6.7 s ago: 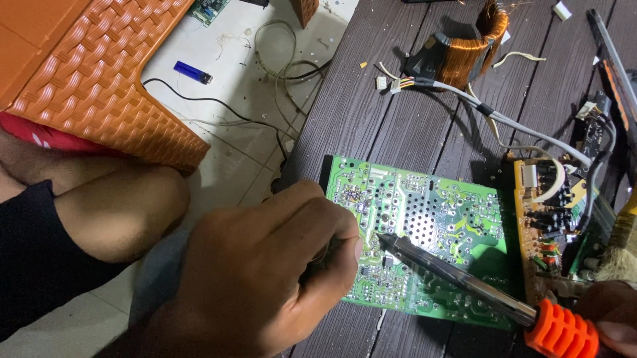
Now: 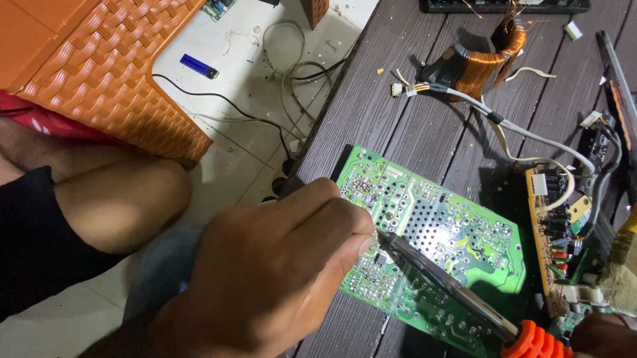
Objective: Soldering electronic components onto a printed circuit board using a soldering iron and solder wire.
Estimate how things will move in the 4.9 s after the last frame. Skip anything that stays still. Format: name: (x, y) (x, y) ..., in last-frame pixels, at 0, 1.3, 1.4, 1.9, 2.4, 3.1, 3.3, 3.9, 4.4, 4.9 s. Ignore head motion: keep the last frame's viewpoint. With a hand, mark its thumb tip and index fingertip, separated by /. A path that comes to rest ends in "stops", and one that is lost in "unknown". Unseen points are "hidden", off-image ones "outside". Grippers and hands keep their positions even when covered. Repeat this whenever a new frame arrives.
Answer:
orange and black soldering iron: (532, 344) outside outside outside (379, 281) (376, 270) (372, 270) (369, 284) (352, 282) (352, 282)
thin solder wire: (376, 232) hidden hidden hidden hidden hidden hidden hidden outside outside
left hand: (354, 246)/(357, 237) outside outside outside outside/(127, 351) outside/(136, 343) outside/(146, 338) outside outside outside
right hand: (514, 320)/(523, 328) outside outside outside (358, 318)/(369, 316) (359, 297)/(370, 295) (356, 299)/(373, 296) (357, 321)/(378, 315) outside outside

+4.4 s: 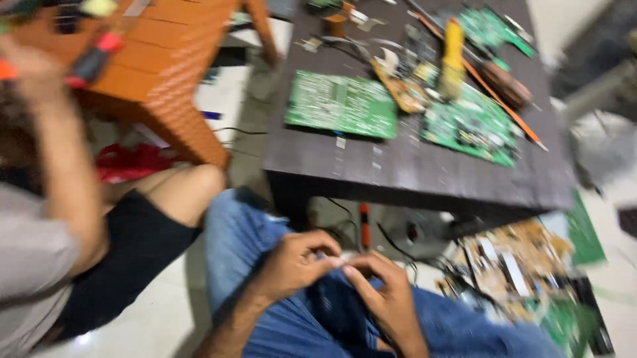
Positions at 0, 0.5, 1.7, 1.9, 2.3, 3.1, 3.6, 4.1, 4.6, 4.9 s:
orange and black soldering iron: (364, 210) (364, 210) (364, 210) (364, 210) (364, 210) (364, 210) (364, 216) (365, 217) (400, 253) (411, 238)
thin solder wire: (345, 260) (345, 274) (350, 281) (352, 284) (363, 290) (355, 285) (302, 186) (302, 187) (321, 132) (366, 115)
left hand: (333, 264)/(337, 258) (328, 276)/(330, 274) (329, 282)/(331, 286) (333, 286)/(336, 289) (337, 291)/(335, 293) (331, 286)/(334, 287) (279, 199)/(290, 198) (281, 197)/(289, 195) (304, 133)/(304, 132) (351, 110)/(351, 113)
right hand: (347, 274)/(346, 271) (362, 268)/(364, 273) (362, 280)/(364, 284) (367, 275)/(368, 279) (394, 265)/(392, 267) (374, 269)/(374, 267) (365, 250)/(379, 245) (364, 232)/(373, 242) (413, 290)/(414, 289) unknown

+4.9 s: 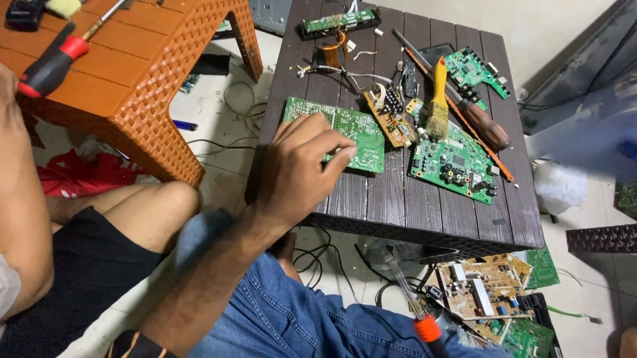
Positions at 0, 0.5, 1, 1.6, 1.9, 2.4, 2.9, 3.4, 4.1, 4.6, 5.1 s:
orange and black soldering iron: (387, 268) (414, 225) (383, 204) (372, 204) (391, 209) (376, 204) (375, 201) (380, 199) (383, 199) (390, 201) (390, 207)
left hand: (348, 145)/(347, 147) (345, 140)/(343, 152) (342, 139)/(338, 147) (340, 142)/(336, 145) (346, 150)/(347, 136) (340, 144)/(337, 155) (343, 144)/(337, 151) (342, 146)/(337, 152) (340, 145)/(335, 154) stops

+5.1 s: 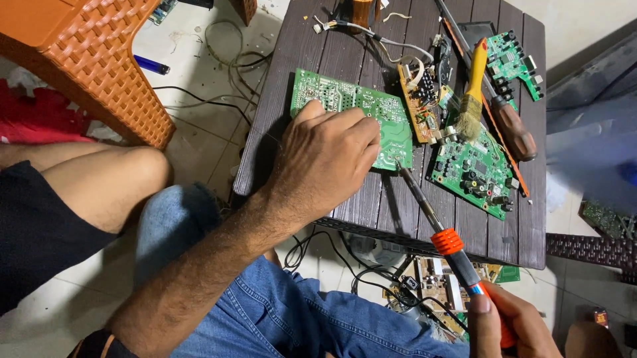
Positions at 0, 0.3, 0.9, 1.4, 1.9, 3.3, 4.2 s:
right hand: (479, 301)/(484, 292) (481, 296)/(484, 289) (482, 296)/(487, 288) (490, 310)/(492, 285) (486, 294)/(489, 287) (488, 287)/(487, 284) (483, 297)/(483, 288)

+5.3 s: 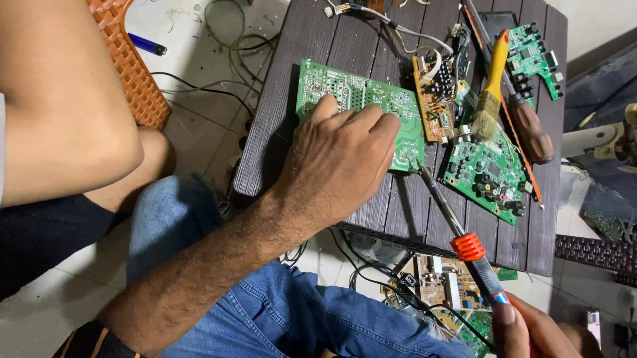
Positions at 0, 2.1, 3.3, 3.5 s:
orange and black soldering iron: (468, 248) (455, 244) (447, 234) (447, 235)
left hand: (390, 134)/(381, 141) (380, 140)/(377, 144) (377, 135)/(373, 139) (376, 133)/(374, 136)
right hand: (506, 308)/(505, 299) (477, 334)/(472, 321) (475, 292)/(486, 294) (476, 294)/(484, 289)

